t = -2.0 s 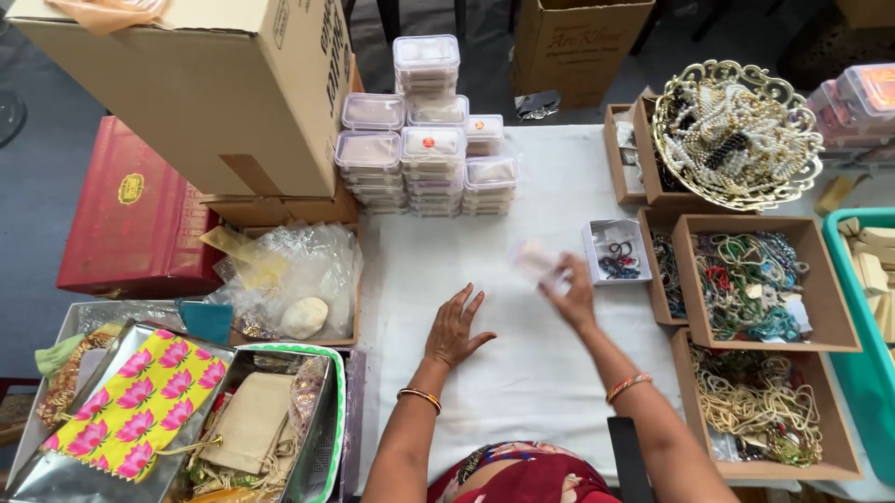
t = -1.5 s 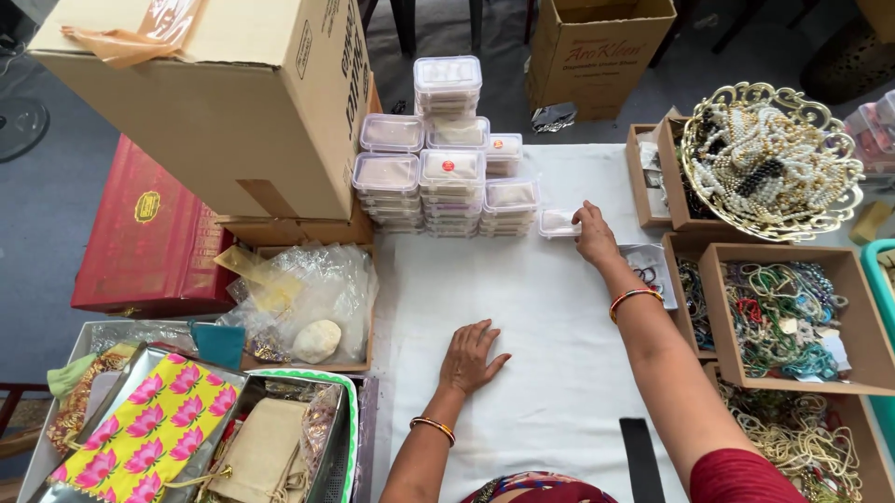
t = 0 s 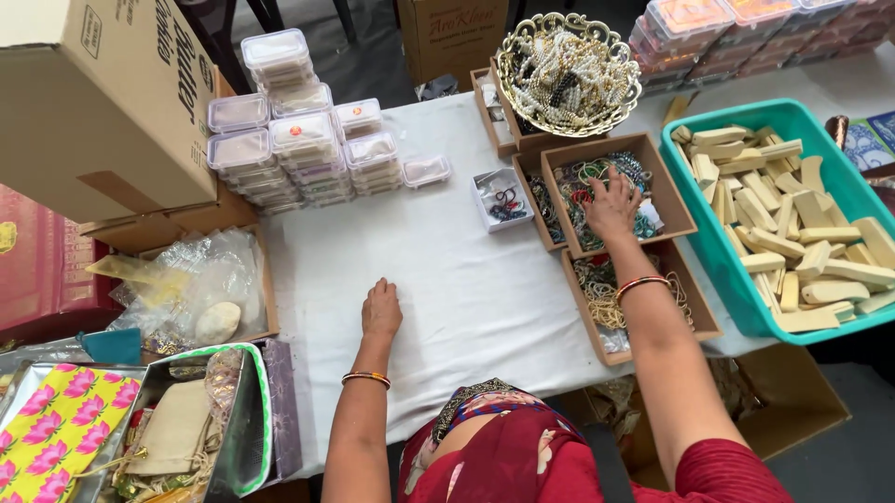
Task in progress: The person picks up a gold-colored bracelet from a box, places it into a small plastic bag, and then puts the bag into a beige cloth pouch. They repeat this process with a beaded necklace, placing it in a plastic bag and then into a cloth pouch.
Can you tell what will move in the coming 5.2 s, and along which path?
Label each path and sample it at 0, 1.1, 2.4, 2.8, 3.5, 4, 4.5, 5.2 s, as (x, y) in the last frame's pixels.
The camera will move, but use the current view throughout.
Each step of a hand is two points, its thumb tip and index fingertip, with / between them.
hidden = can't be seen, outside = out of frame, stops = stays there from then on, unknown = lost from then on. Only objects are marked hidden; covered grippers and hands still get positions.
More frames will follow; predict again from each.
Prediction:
thin pale green beaded necklace: hidden (632, 165) (582, 156) (417, 261) (415, 279) (401, 281) (433, 273) (430, 279)
left hand: (393, 301)/(392, 287) (381, 314)/(388, 294) (411, 291)/(400, 279) (350, 292)/(342, 286) (394, 295)/(385, 281) (419, 298)/(419, 281) (434, 297)/(424, 286) (400, 296)/(392, 297)
right hand: (585, 205)/(590, 180) (636, 154)/(643, 151) (595, 105)/(593, 110) (458, 228)/(462, 231) (449, 300)/(458, 292) (434, 276)/(427, 277) (457, 254)/(449, 252) (467, 253)/(469, 249)

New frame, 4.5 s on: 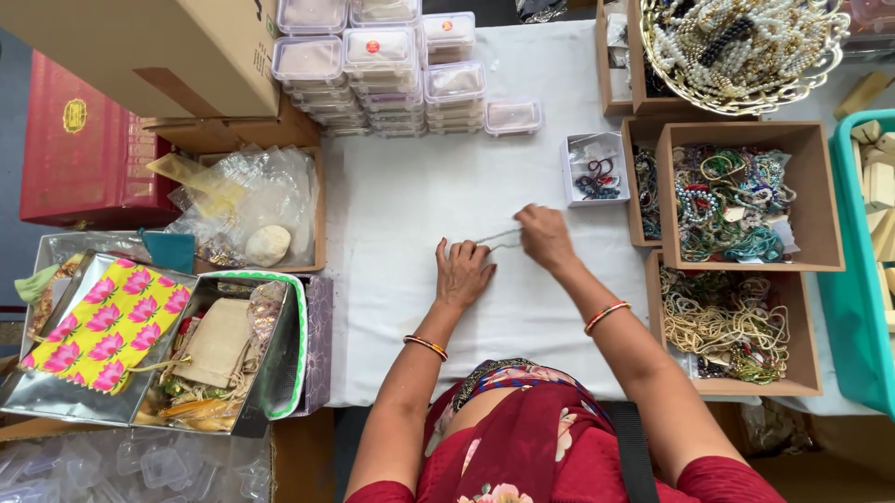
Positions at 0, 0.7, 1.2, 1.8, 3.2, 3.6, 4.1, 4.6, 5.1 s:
thin pale green beaded necklace: (498, 239) (493, 244) (469, 270) (481, 239) (489, 243) (486, 244) (486, 245) (495, 254) (489, 257)
left hand: (493, 265)/(486, 251) (457, 254)/(448, 253) (469, 243)/(469, 240) (450, 244)/(451, 242) (459, 245)/(464, 254) (455, 248)/(447, 241) (454, 251)/(456, 243) (477, 254)/(472, 256) (456, 252)/(452, 255)
right hand: (530, 223)/(521, 219) (541, 224)/(544, 220) (503, 246)/(502, 217) (508, 232)/(508, 236) (509, 220)/(509, 227) (525, 222)/(521, 213) (506, 255)/(510, 220) (514, 234)/(511, 239) (522, 239)/(529, 231)

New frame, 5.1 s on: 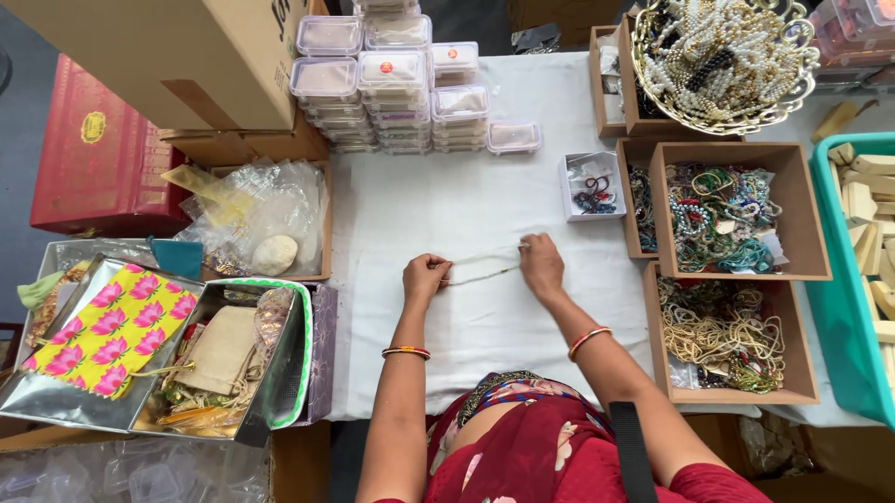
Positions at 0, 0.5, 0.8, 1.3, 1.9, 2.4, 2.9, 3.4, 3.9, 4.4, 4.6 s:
thin pale green beaded necklace: (484, 267) (472, 265) (485, 261) (496, 253) (481, 257) (488, 256) (478, 262) (513, 251) (497, 262) (490, 249) (482, 264)
left hand: (452, 262)/(448, 265) (445, 261)/(442, 265) (482, 253)/(484, 254) (464, 249)/(462, 258) (455, 262)/(449, 258) (457, 264)/(454, 262) (457, 264)/(455, 263) (460, 265)/(456, 264) (473, 260)/(470, 259) (460, 256)/(463, 265) (458, 257)/(459, 257)
right hand: (516, 249)/(522, 242) (491, 276)/(494, 240) (488, 267)/(494, 229) (532, 221)/(533, 232) (475, 249)/(491, 211) (504, 264)/(515, 226) (486, 264)/(498, 226) (462, 286)/(466, 248) (505, 261)/(507, 231) (518, 240)/(511, 247) (491, 257)/(498, 225)

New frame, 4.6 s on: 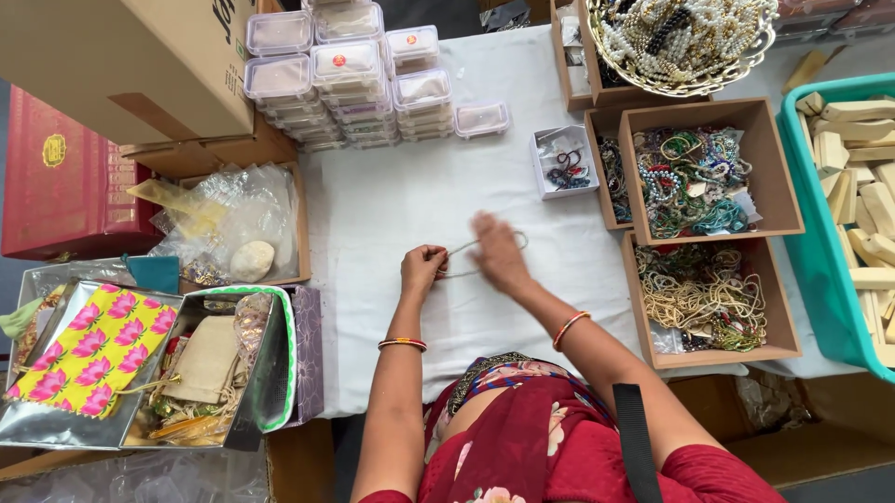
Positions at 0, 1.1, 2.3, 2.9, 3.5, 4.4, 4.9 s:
thin pale green beaded necklace: (468, 257) (472, 267) (494, 256) (486, 246) (482, 254) (470, 270) (478, 250)
left hand: (444, 253)/(446, 253) (476, 242)/(481, 258) (489, 254)/(486, 258) (485, 241)/(484, 248) (481, 239)/(487, 254) (463, 252)/(459, 253) (275, 197)/(253, 190)
right hand: (477, 249)/(481, 217) (488, 243)/(481, 231) (498, 234)/(502, 232) (496, 243)/(497, 236) (490, 248)/(482, 240) (469, 250)/(453, 242) (482, 234)/(468, 233)

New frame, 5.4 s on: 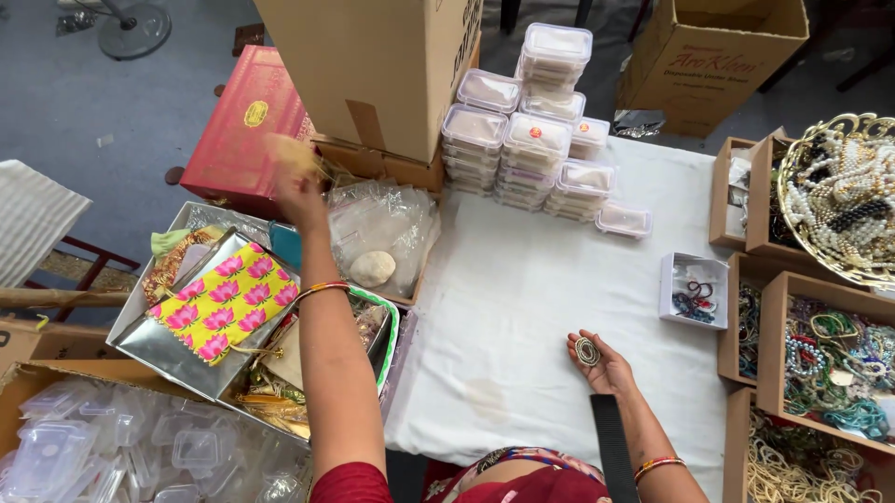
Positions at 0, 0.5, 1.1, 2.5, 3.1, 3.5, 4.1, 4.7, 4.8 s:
thin pale green beaded necklace: (587, 351) (587, 356) (582, 360) (596, 359) (596, 372) (596, 372) (606, 382) (603, 359) (602, 359)
sheer yellow drawstring pouch: (291, 154) (142, 130) hidden hidden hidden hidden hidden hidden hidden
small clear plastic bag: hidden hidden hidden (580, 325) (584, 358) stops
left hand: (311, 172)/(303, 167) (315, 220)/(315, 212) (323, 242)/(323, 242) (575, 330)/(575, 296) (598, 368)/(593, 356) (588, 360)/(585, 358) (609, 410)/(611, 361) (615, 377)/(596, 350) (611, 373)/(597, 350)
right hand: (596, 335)/(580, 331) (599, 340)/(582, 335) (588, 347)/(574, 342) (603, 342)/(593, 338) (602, 354)/(591, 357) (597, 357)/(593, 361) (602, 367)/(599, 370) (618, 348)/(611, 339) (615, 351)/(607, 339)

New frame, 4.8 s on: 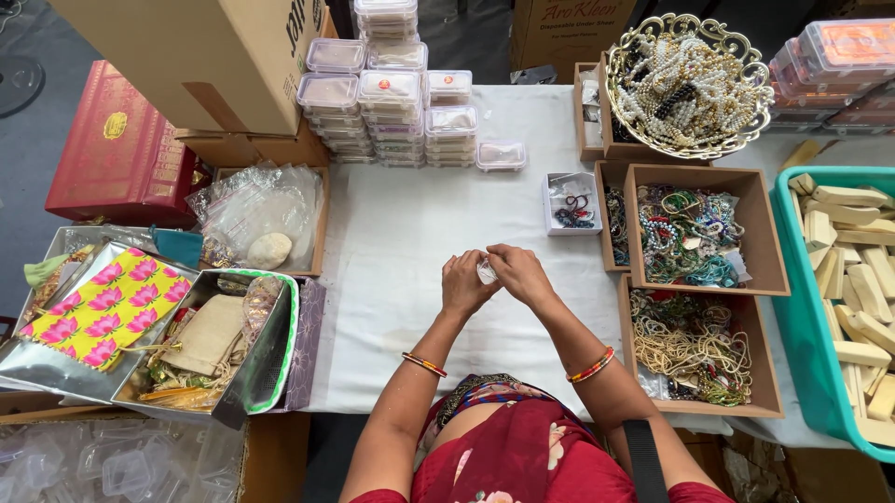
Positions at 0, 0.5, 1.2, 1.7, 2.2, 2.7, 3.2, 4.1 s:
thin pale green beaded necklace: (491, 267) (493, 264) (487, 260) (485, 255) (487, 257) (468, 259) stops
small clear plastic bag: (485, 272) (486, 269) (487, 262) (485, 258) (487, 259) (467, 263) stops
beige cloth drawstring pouch: (208, 334) (208, 334) (208, 334) (208, 334) (208, 334) (208, 334) (202, 330) (326, 245)
left hand: (504, 279)/(488, 262) (502, 273)/(491, 259) (507, 269)/(489, 252) (513, 269)/(492, 246) (503, 274)/(481, 235) (429, 280)/(424, 260) (246, 313)/(222, 303) (337, 277)/(346, 256)
right hand: (492, 252)/(490, 247) (487, 265)/(489, 258) (493, 245)/(494, 241) (508, 232)/(506, 230) (481, 264)/(486, 234) (477, 289)/(473, 261) (464, 303)/(468, 264) (471, 303)/(474, 273)

